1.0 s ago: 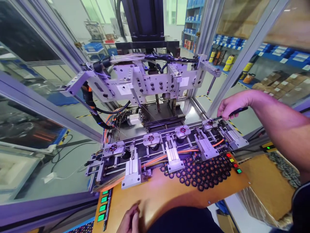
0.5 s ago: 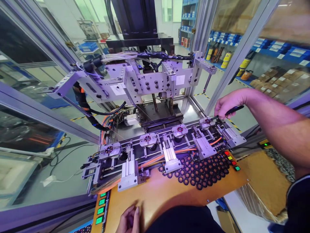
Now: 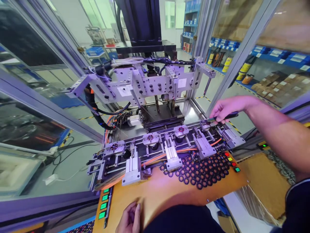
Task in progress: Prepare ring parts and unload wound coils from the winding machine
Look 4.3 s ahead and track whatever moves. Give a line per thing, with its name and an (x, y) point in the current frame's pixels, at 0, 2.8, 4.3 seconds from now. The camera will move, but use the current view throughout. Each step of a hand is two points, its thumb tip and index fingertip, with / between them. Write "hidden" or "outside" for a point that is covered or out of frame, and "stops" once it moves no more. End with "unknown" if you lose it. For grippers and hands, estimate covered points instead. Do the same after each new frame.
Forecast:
black-handled cutting pliers: (225, 117) hidden (162, 189)
red wire-wound coil: (181, 129) hidden (161, 155)

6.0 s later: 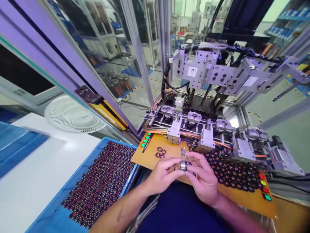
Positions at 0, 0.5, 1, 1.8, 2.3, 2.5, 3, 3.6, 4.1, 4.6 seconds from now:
black and silver ring core: (184, 166) (173, 148) (167, 105) (168, 106) hidden hidden hidden (167, 109) stops
black and silver ring core: hidden hidden hidden hidden hidden hidden hidden (207, 167) (189, 168) (187, 145)
left hand: (185, 171)/(187, 163) (167, 159)/(166, 150) (156, 152)/(153, 145) (156, 152)/(153, 146) (159, 153)/(155, 145) (160, 152)/(155, 145) (156, 155)/(151, 148) (159, 163)/(162, 169) (187, 173)/(189, 163) (169, 160)/(167, 150)
right hand: (187, 171)/(183, 169) (175, 148)/(173, 150) (166, 108)/(167, 108) (163, 111)/(164, 108) (178, 114)/(169, 114) (178, 114)/(168, 112) (177, 119)/(167, 113) (207, 169)/(204, 164) (191, 171)/(188, 170) (189, 145)/(185, 145)

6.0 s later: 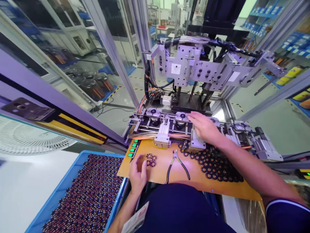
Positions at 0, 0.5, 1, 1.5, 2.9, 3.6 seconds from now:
black and silver ring core: hidden (210, 174) (188, 180) (207, 128) (211, 120) (212, 120)
left hand: (144, 162)/(141, 155) (163, 170)/(160, 167) (193, 186)/(192, 173) (155, 166)/(152, 159) (142, 159)/(138, 153) (178, 176)/(177, 173)
right hand: (196, 125)/(187, 120) (211, 178)/(205, 176) (192, 184)/(189, 182) (211, 132)/(206, 133) (221, 127)/(211, 123) (205, 173)/(200, 171)

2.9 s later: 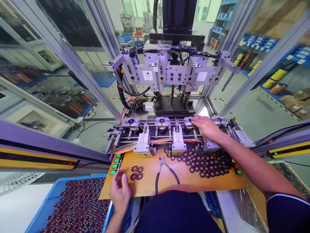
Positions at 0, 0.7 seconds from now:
left hand: (125, 174)/(121, 169) (162, 184)/(162, 181)
right hand: (200, 125)/(191, 122) (192, 173)/(187, 173)

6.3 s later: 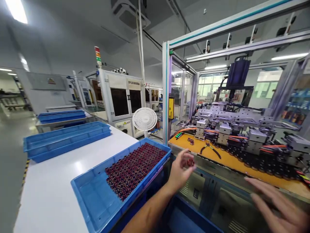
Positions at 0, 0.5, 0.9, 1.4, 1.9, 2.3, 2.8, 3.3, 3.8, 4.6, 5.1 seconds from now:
red wire-wound coil: (190, 162) (188, 194) (193, 197) (190, 200) (193, 209) (190, 211) (191, 210) (193, 210) stops
left hand: (195, 166)/(188, 150) (192, 203)/(183, 177) (192, 208)/(187, 180) (190, 210)/(184, 182) (193, 220)/(194, 201) (189, 217)/(190, 204) (192, 220)/(193, 206) (193, 221)/(194, 205) (193, 220)/(195, 203) (193, 223)/(197, 211) (193, 221)/(198, 211)

